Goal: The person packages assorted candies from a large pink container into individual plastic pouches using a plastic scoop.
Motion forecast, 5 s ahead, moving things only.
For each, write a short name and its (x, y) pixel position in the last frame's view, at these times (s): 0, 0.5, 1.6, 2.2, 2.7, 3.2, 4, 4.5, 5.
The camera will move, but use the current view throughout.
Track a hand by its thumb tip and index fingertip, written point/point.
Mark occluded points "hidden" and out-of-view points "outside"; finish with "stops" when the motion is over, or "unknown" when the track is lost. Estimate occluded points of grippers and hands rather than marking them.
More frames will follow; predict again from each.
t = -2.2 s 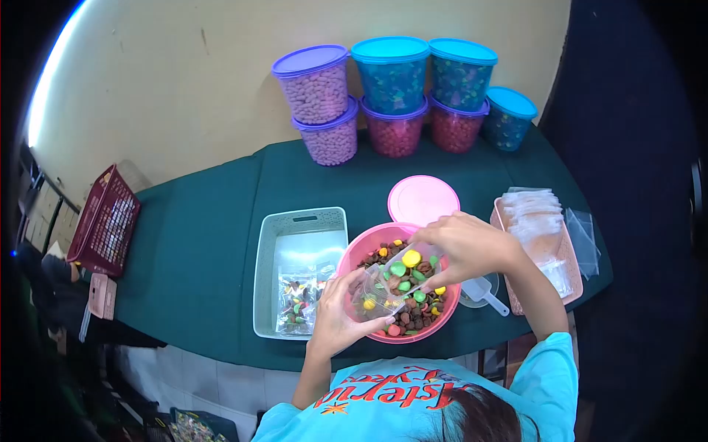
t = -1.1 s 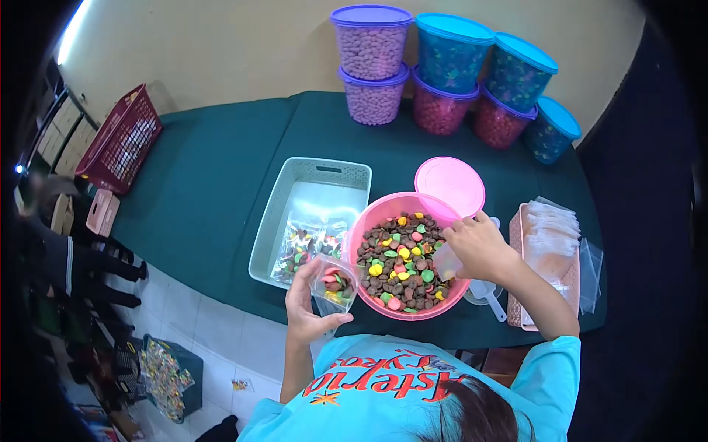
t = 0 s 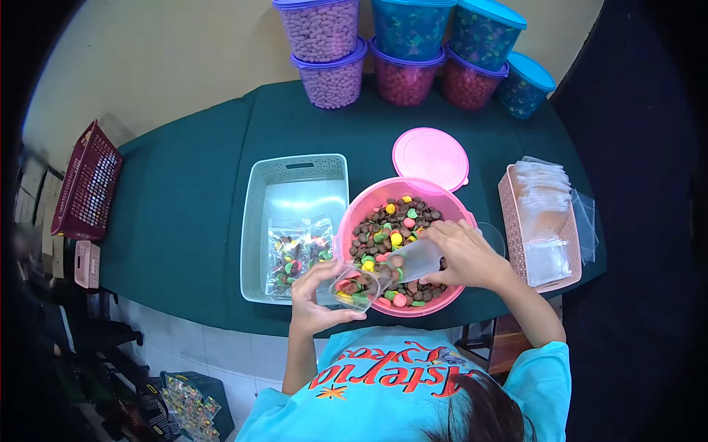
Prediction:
translucent plastic scoop: (419, 260) (371, 221) (395, 269) (413, 240) (410, 257) (420, 253) (444, 246) (459, 241) (459, 241)
clear zip pouch of candies: (352, 287) (338, 283) (348, 301) (341, 291) (365, 289) (367, 295) (413, 254) (424, 272) (419, 277)
left hand: (364, 320)/(341, 264) (355, 314)/(322, 257) (365, 329)/(343, 274) (360, 322)/(327, 260) (390, 306)/(359, 251) (397, 312)/(354, 259) (422, 266)/(382, 212) (405, 257)/(390, 270) (386, 266)/(373, 278)
right hand: (431, 280)/(426, 237) (391, 236)/(377, 212) (414, 270)/(389, 252) (435, 262)/(418, 218) (436, 273)/(416, 228) (451, 265)/(419, 219) (460, 234)/(452, 246) (463, 245)/(445, 246) (467, 244)/(451, 256)

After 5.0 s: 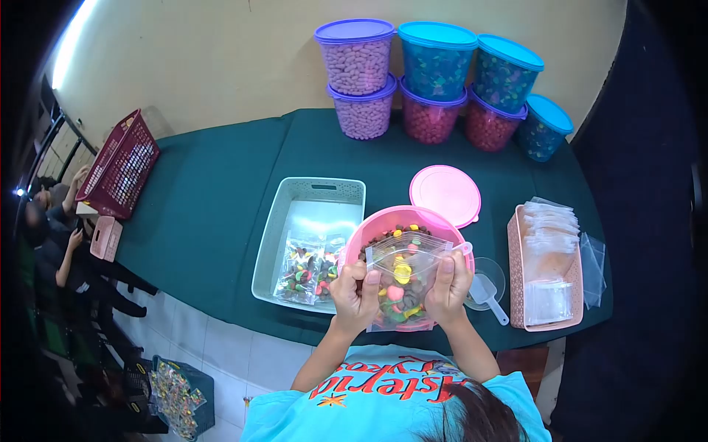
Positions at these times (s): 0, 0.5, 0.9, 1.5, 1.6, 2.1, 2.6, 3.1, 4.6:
clear zip pouch of candies: (403, 285) (401, 282) (411, 289) (413, 297) (414, 300) (413, 304) (415, 309) (414, 316) (431, 369)
left hand: (375, 272)/(364, 282) (409, 300)/(411, 274) (414, 300)/(417, 273) (397, 274)/(403, 256) (390, 266)/(398, 254) (386, 270)/(390, 272) (395, 276)/(395, 279) (401, 283)/(399, 283) (397, 364)/(394, 363)
right hand: (446, 260)/(434, 272) (441, 254)/(430, 256) (436, 265)/(430, 256) (436, 261)/(425, 255) (434, 262)/(423, 261) (435, 263)/(425, 273) (425, 276)/(422, 278) (417, 282)/(416, 281) (451, 342)/(446, 338)

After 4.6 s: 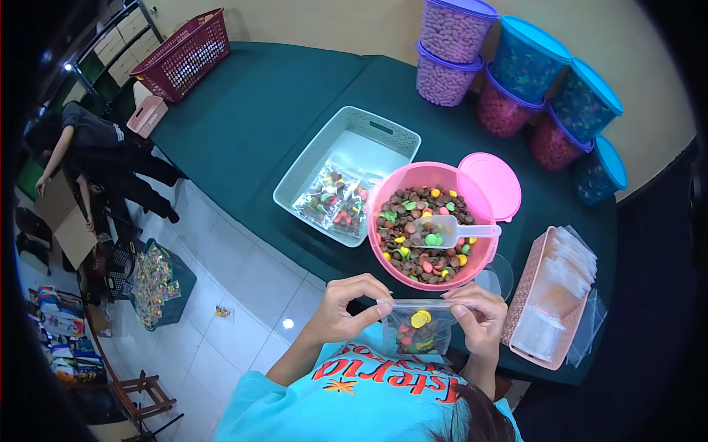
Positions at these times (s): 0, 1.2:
clear zip pouch of candies: (419, 328) (329, 181)
left hand: (388, 308)/(386, 305) (311, 176)/(317, 156)
right hand: (450, 308)/(447, 302) (329, 185)/(348, 187)

